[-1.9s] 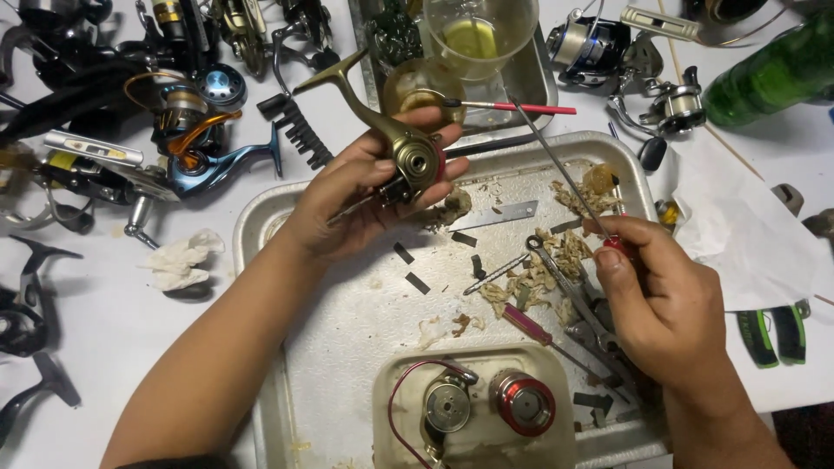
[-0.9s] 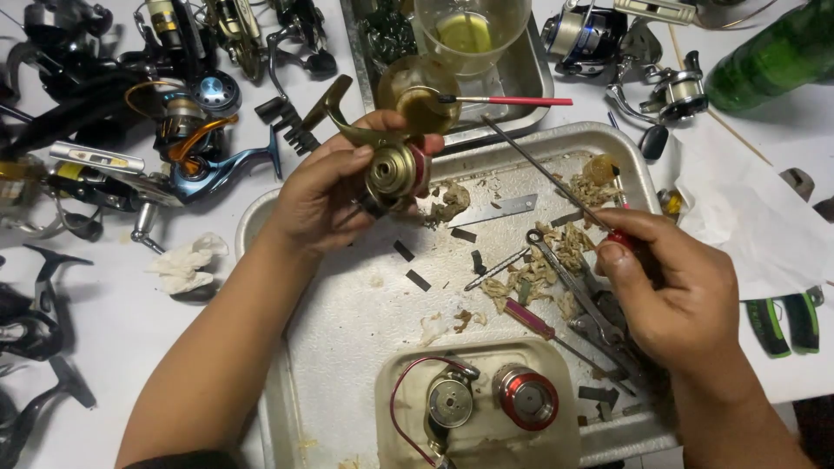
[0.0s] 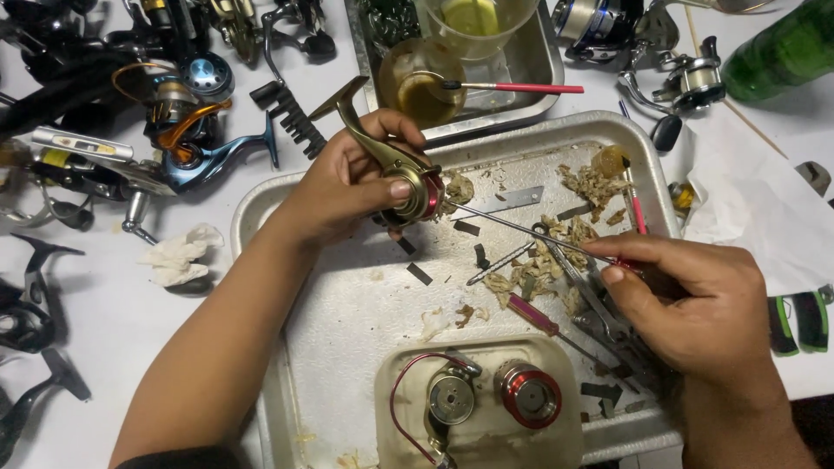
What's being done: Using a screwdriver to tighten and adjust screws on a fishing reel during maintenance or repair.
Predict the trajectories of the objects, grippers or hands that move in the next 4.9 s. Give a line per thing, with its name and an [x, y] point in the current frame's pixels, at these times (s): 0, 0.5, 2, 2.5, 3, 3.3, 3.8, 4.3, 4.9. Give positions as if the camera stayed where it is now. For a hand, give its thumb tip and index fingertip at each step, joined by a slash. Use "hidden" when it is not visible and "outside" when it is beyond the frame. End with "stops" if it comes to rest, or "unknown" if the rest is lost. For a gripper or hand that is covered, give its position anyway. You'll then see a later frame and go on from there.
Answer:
gold spinning reel body: [401, 180] [402, 178] [413, 194] [412, 196] [412, 196] [418, 200] [411, 197] [410, 195] [411, 187]
long red-handled screwdriver: [586, 253] [583, 253] [567, 263] [564, 264] [567, 265] [576, 271] [568, 264] [563, 262] [577, 245]
small red reel cover: [431, 194] [432, 194] [454, 217] [453, 219] [453, 222] [458, 227] [453, 222] [450, 220] [452, 205]
left hand: [409, 195]/[414, 149] [410, 193]/[415, 147] [439, 229]/[440, 194] [437, 230]/[438, 194] [442, 232]/[439, 198] [446, 236]/[443, 202] [437, 234]/[435, 195] [440, 230]/[436, 195] [436, 213]/[437, 182]
right hand: [609, 268]/[597, 249] [606, 270]/[593, 249] [591, 286]/[557, 259] [590, 280]/[557, 253] [586, 282]/[557, 254] [586, 288]/[553, 253] [592, 283]/[562, 257] [594, 275]/[559, 250] [596, 256]/[584, 249]

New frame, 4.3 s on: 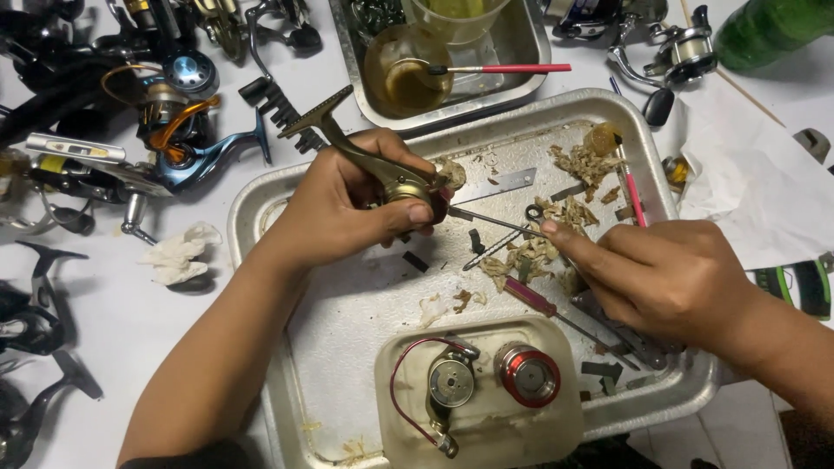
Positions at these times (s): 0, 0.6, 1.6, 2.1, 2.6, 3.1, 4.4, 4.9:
gold spinning reel body: [399, 180] [399, 172] [400, 175] [398, 166] [393, 160] [386, 156] [392, 172] [384, 197]
long red-handled screwdriver: [558, 241] [570, 222] [574, 229] [570, 219] [588, 209] [587, 205] [605, 212] [569, 216]
small red reel cover: [440, 203] [442, 188] [443, 191] [436, 181] [431, 174] [429, 174] [443, 189] [420, 208]
left hand: [430, 214]/[425, 179] [426, 196]/[426, 167] [425, 200]/[423, 166] [419, 185]/[418, 159] [412, 175]/[413, 149] [411, 177]/[414, 152] [425, 192]/[421, 166] [403, 208]/[404, 189]
right hand: [590, 253]/[553, 229] [590, 233]/[578, 226] [609, 246]/[560, 220] [632, 251]/[571, 209] [619, 228]/[595, 207] [618, 220]/[609, 208] [642, 222]/[625, 203] [592, 227]/[580, 198]

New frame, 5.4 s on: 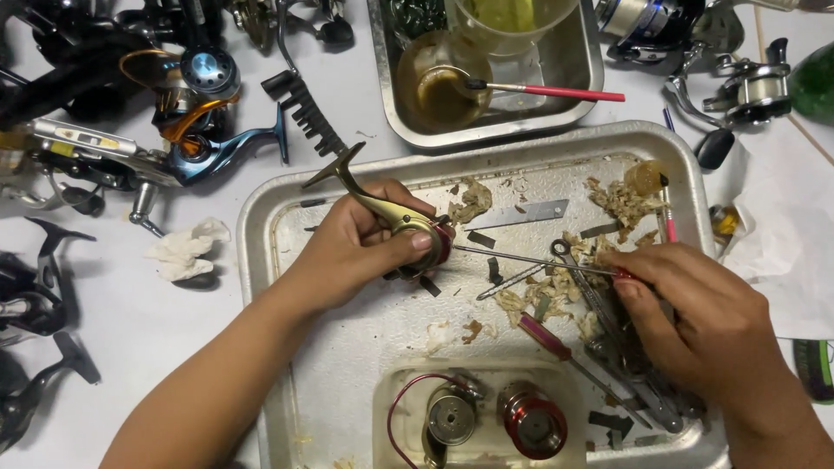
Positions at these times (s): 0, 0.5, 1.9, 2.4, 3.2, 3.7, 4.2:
gold spinning reel body: [408, 227] [411, 226] [409, 223] [402, 222] [392, 216] [347, 196] [289, 185]
long red-handled screwdriver: [590, 270] [590, 270] [579, 270] [534, 252] [528, 265] [504, 253] [470, 276]
small red reel cover: [443, 244] [446, 242] [445, 241] [439, 242] [431, 230] [390, 198] [331, 173]
left hand: [429, 241]/[430, 222] [431, 240]/[431, 224] [431, 240]/[428, 221] [426, 241]/[427, 222] [414, 225]/[416, 209] [360, 200]/[364, 173] [284, 186]/[311, 148]
right hand: [624, 284]/[612, 258] [621, 281]/[610, 268] [584, 271]/[590, 275] [533, 264]/[504, 241] [489, 262]/[466, 237] [473, 262]/[475, 258] [428, 285]/[443, 280]

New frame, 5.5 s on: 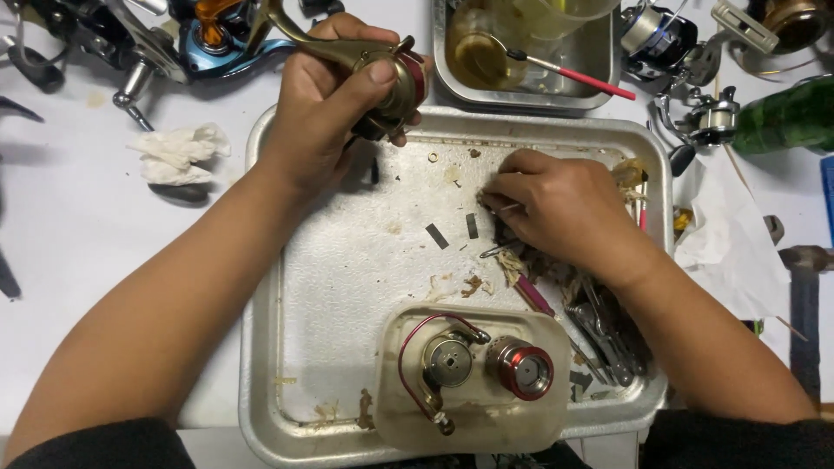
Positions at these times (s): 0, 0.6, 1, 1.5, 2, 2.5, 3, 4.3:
gold spinning reel body: [374, 72] [410, 117] [417, 133] [418, 120] [461, 135] [501, 144] [492, 155] [503, 161]
long red-handled screwdriver: [537, 208] [555, 192] [555, 192] [561, 198] [601, 143] [606, 167] [596, 176] [594, 179]
small red reel cover: [417, 76] [447, 129] [455, 153] [459, 139] [502, 152] [541, 164] [534, 178] [537, 187]
stained tissue wad: [487, 198] [515, 214] stops
left hand: [391, 73]/[385, 45] [433, 129]/[423, 100] [440, 159]/[427, 129] [442, 141]/[435, 111] [484, 168]/[481, 127] [526, 178]/[515, 143] [518, 198]/[518, 151] [529, 199]/[530, 155]
right hand: [492, 201]/[489, 191] [533, 177]/[524, 162] [538, 186]/[514, 157] [547, 182]/[518, 138] [596, 124]/[584, 100] [542, 175]/[544, 153] [535, 180]/[539, 164] [534, 188]/[544, 172]

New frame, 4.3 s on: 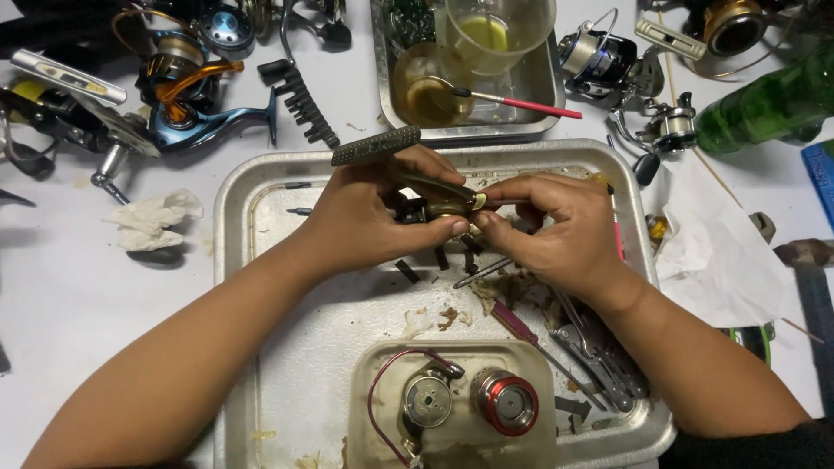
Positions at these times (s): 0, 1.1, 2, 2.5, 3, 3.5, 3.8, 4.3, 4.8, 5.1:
gold spinning reel body: [435, 195] [432, 191] [438, 197] [401, 145] [397, 151] [378, 136] [371, 136] [375, 149] [388, 128] [383, 136]
long red-handled screwdriver: [534, 202] [526, 202] [530, 198] [536, 189] [558, 162] [521, 190] [465, 207] [562, 160] [650, 149] [572, 194]
small red reel cover: [477, 216] [474, 212] [479, 219] [481, 209] [520, 193] [483, 194] [454, 214] [446, 206] stops
left hand: [464, 229]/[462, 187] [462, 222]/[454, 188] [467, 227]/[457, 189] [428, 168]/[410, 140] [411, 173]/[401, 138] [387, 138]/[387, 118] [382, 138]/[386, 112] [385, 156]/[392, 127] [408, 163]/[409, 82] [416, 173]/[420, 118]
right hand: [479, 217]/[486, 200] [478, 217]/[485, 200] [483, 223]/[489, 209] [492, 213]/[490, 200] [537, 187]/[509, 168] [493, 192]/[482, 180] [460, 211]/[455, 199] [552, 171]/[514, 128] [625, 200]/[634, 103] [586, 249]/[572, 174]

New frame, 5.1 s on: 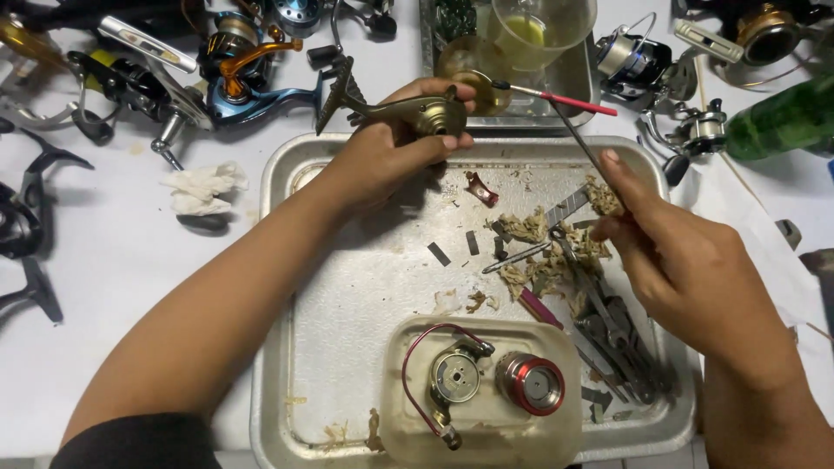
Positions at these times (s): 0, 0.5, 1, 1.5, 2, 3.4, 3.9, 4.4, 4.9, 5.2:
gold spinning reel body: [430, 115] [426, 144] [429, 148] [433, 152] [441, 177] [436, 167] [439, 154] [431, 152] [429, 148] [434, 153]
long red-handled screwdriver: [607, 180] [541, 215] [540, 216] [537, 224] [541, 248] [544, 237] [552, 219] [555, 205] [556, 208] [547, 230]
left hand: [459, 151]/[466, 100] [472, 158]/[476, 133] [476, 158]/[475, 139] [478, 154]/[474, 139] [471, 167]/[481, 153] [471, 154]/[474, 134] [472, 155]/[469, 143] [465, 158]/[464, 147] [462, 154]/[461, 142] [464, 155]/[463, 140]
right hand: [618, 234]/[609, 160] [560, 241]/[545, 206] [558, 240]/[541, 209] [559, 247]/[533, 214] [557, 272]/[518, 230] [564, 254]/[527, 237] [563, 237]/[547, 219] [566, 225]/[564, 203] [570, 225]/[566, 214] [559, 243]/[526, 231]

